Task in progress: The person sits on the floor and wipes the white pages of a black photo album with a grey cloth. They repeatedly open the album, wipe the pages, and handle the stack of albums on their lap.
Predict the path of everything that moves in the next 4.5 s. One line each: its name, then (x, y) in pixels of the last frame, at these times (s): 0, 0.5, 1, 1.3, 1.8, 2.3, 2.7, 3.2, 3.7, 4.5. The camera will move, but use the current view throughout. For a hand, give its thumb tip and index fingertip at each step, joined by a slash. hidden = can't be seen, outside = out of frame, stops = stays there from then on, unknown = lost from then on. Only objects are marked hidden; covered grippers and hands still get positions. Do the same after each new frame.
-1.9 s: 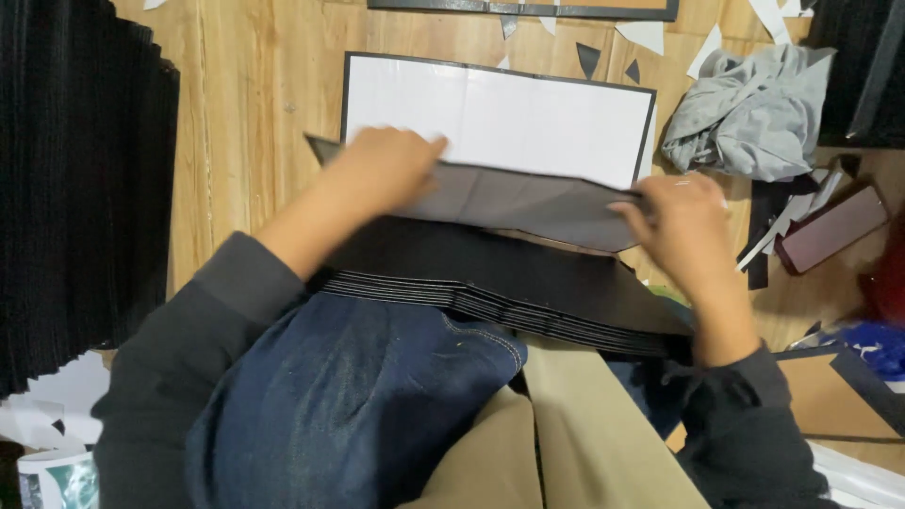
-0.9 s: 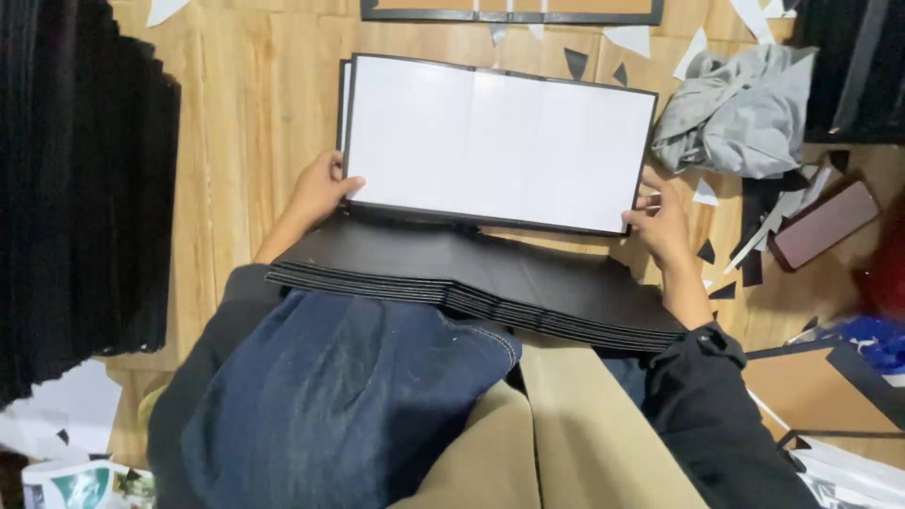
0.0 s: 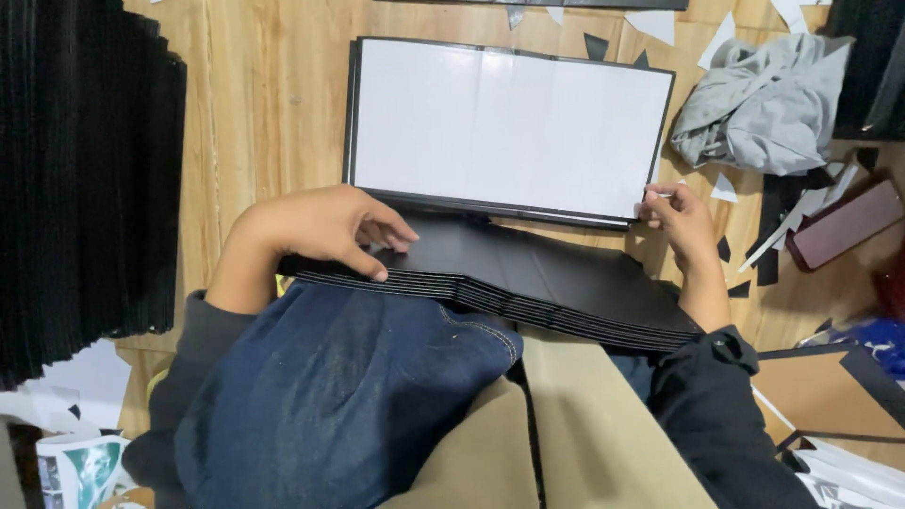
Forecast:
black album cover with white lining: (492, 259) (495, 262) (496, 264) (513, 203) (510, 143) (513, 152) (507, 168) (486, 185) stops
black album cover with white lining: hidden hidden hidden (492, 262) (492, 262) (492, 262) (498, 268) (497, 266) (501, 182) (510, 154)
left hand: (383, 284)/(412, 244) (412, 277)/(422, 248) (409, 270)/(420, 240) (369, 180)/(374, 161) (373, 145)/(363, 127) (341, 148)/(331, 132) (412, 288)/(418, 264) (404, 271)/(419, 231) (332, 145)/(330, 116) (362, 185)/(350, 144)
right hand: (650, 194)/(653, 187) (657, 193)/(658, 188) (657, 193)/(656, 189) (674, 191)/(658, 191) (651, 195)/(680, 174) (658, 187)/(681, 163) (651, 195)/(660, 183) (651, 194)/(659, 185) (726, 179)/(661, 165) (655, 203)/(673, 181)

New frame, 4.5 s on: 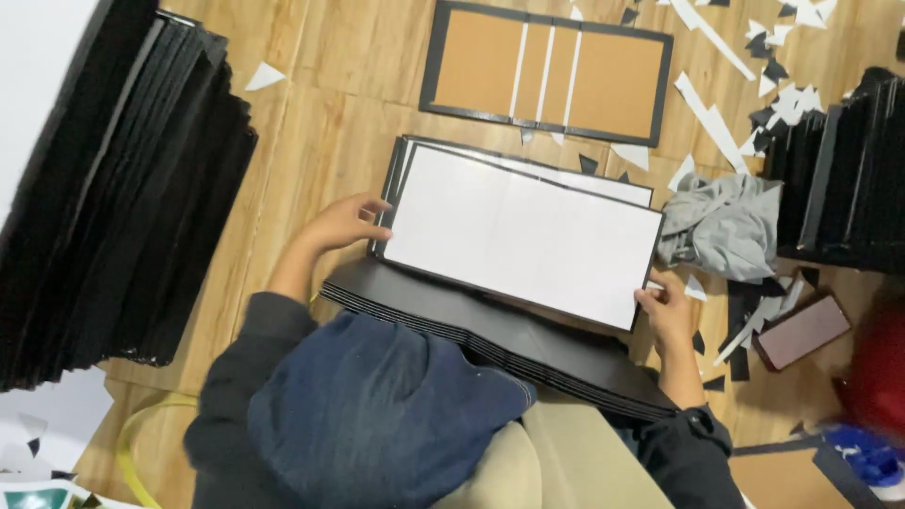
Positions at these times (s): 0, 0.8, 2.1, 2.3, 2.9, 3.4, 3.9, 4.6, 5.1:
black album cover with white lining: (518, 238) (519, 235) (615, 194) stops
black album cover with white lining: (498, 324) (499, 331) (514, 234) (516, 232) (517, 228) (515, 240) (518, 248) (521, 232) (519, 236)
left hand: (395, 244)/(389, 211) (417, 322)/(428, 298) (394, 217)/(385, 190) (400, 210)/(390, 187) (396, 236)/(433, 207) (406, 204)/(427, 175) (440, 185)/(453, 149) (419, 241)/(447, 201) (413, 271)/(458, 231)
right hand: (639, 295)/(653, 277) (637, 287)/(651, 273) (632, 278)/(652, 261) (634, 281)/(653, 266) (618, 209)/(627, 182) (539, 203)/(545, 188) (553, 195)/(559, 201) (519, 229)/(523, 209) (676, 233)/(692, 215)

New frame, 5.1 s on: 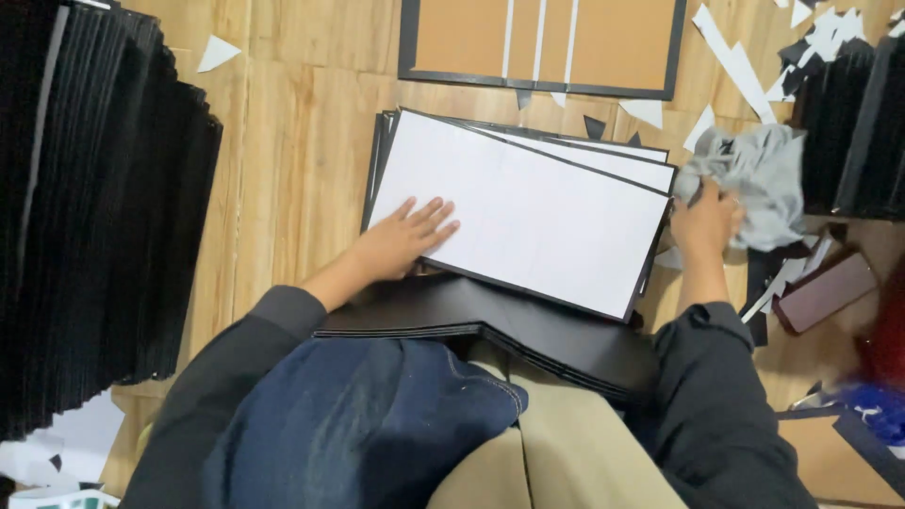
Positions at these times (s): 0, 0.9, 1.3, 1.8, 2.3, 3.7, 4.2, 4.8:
grey cloth: (747, 181) (591, 142) (584, 142) (582, 148) (603, 140) (775, 144) (676, 170) (674, 167)
right hand: (693, 196)/(711, 175) (489, 185)/(500, 166) (482, 178)/(486, 179) (472, 185)/(477, 179) (508, 160)/(520, 156) (891, 207)/(872, 197) (544, 236)/(542, 233) (561, 203)/(558, 194)

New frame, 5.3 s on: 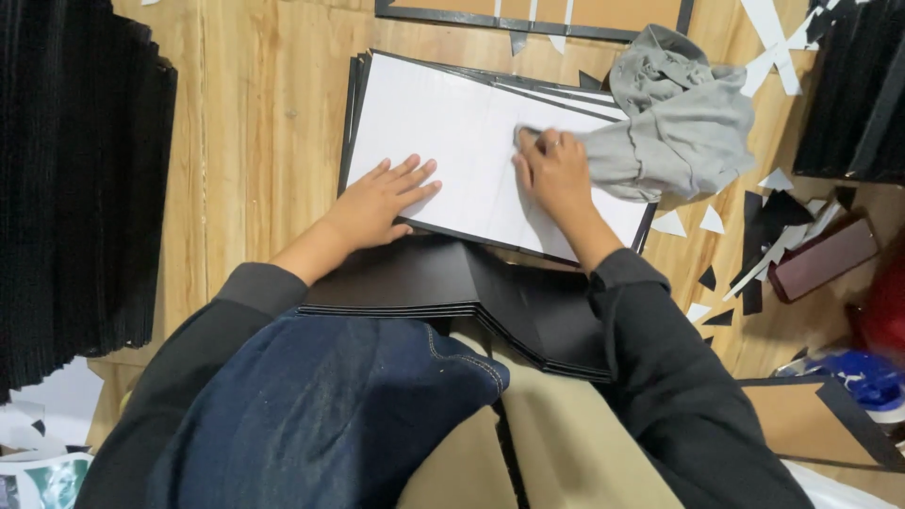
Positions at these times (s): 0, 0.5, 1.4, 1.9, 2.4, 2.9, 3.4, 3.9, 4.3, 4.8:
left hand: (407, 229)/(440, 183) (407, 229)/(440, 182) (408, 229)/(441, 183) (410, 230)/(441, 185) (408, 231)/(441, 185) (418, 236)/(445, 193) (443, 187)/(462, 172) (448, 207)/(491, 185) (444, 212)/(489, 187) (444, 230)/(491, 189)
right hand: (517, 154)/(521, 134) (521, 131)/(527, 108) (508, 189)/(510, 171) (542, 198)/(548, 171) (509, 255)/(530, 239) (538, 216)/(563, 205) (518, 223)/(510, 201) (540, 190)/(535, 166) (539, 193)/(532, 170) (540, 177)/(521, 154)

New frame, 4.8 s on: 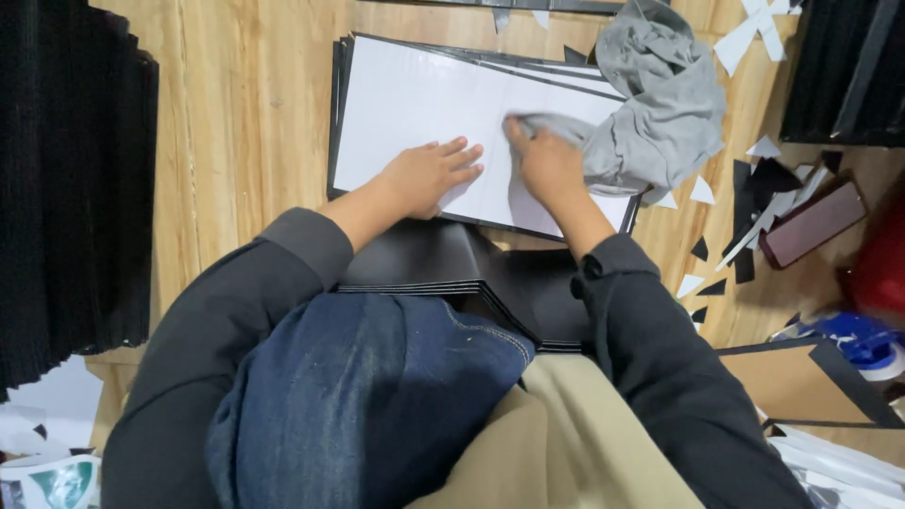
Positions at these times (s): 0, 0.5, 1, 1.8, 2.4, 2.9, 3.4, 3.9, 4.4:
grey cloth: (656, 107) (644, 109) (645, 101) (652, 116) (653, 129) (651, 125) (654, 125) (652, 118) (644, 120)
left hand: (432, 213)/(476, 169) (429, 201)/(465, 163) (428, 199)/(461, 161) (435, 197)/(461, 175) (458, 220)/(468, 221) (457, 216)/(469, 220) (428, 221)/(475, 218) (433, 200)/(460, 158) (432, 214)/(454, 154)
right hand: (524, 155)/(504, 133) (497, 179)/(471, 157) (507, 156)/(483, 139) (496, 235)/(489, 228) (524, 239)/(499, 227) (521, 234)/(524, 234) (505, 236)/(497, 226) (473, 212)/(464, 207) (466, 202)/(471, 193)

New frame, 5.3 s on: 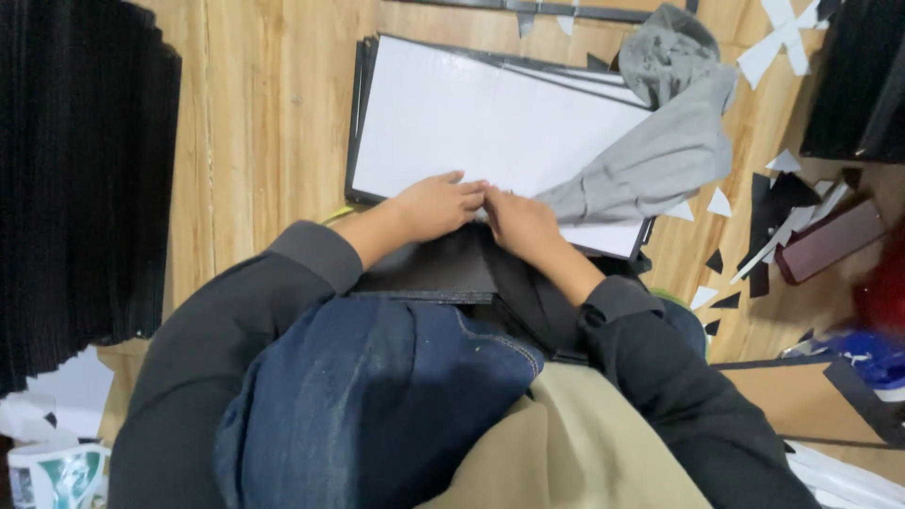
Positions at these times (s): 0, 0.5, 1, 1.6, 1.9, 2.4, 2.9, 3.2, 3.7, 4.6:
black album cover with white lining: hidden hidden hidden hidden hidden (550, 115) (512, 150) (512, 151) (516, 151) (530, 164)
black album cover with white lining: (506, 144) (512, 152) (519, 148) (518, 146) (514, 149) (515, 185) (507, 281) (504, 275) (502, 281) (495, 275)
grey cloth: (667, 130) (714, 105) stops
left hand: (465, 220)/(476, 216) (377, 135)/(383, 102) (402, 139)/(408, 113) (413, 141)/(429, 110) (409, 152)/(448, 118) (488, 156)/(504, 121) (506, 326)/(471, 284) (509, 294)/(484, 266) (499, 270)/(488, 245) (450, 88)/(442, 60)
right hand: (496, 219)/(497, 208) (687, 183)/(721, 161) (642, 170)/(665, 161) (655, 144)/(694, 136) (674, 137)/(688, 124) (739, 187)/(721, 184) (663, 153)/(669, 150) (660, 160)/(683, 153) (680, 158)/(696, 147) (731, 160)/(752, 111)

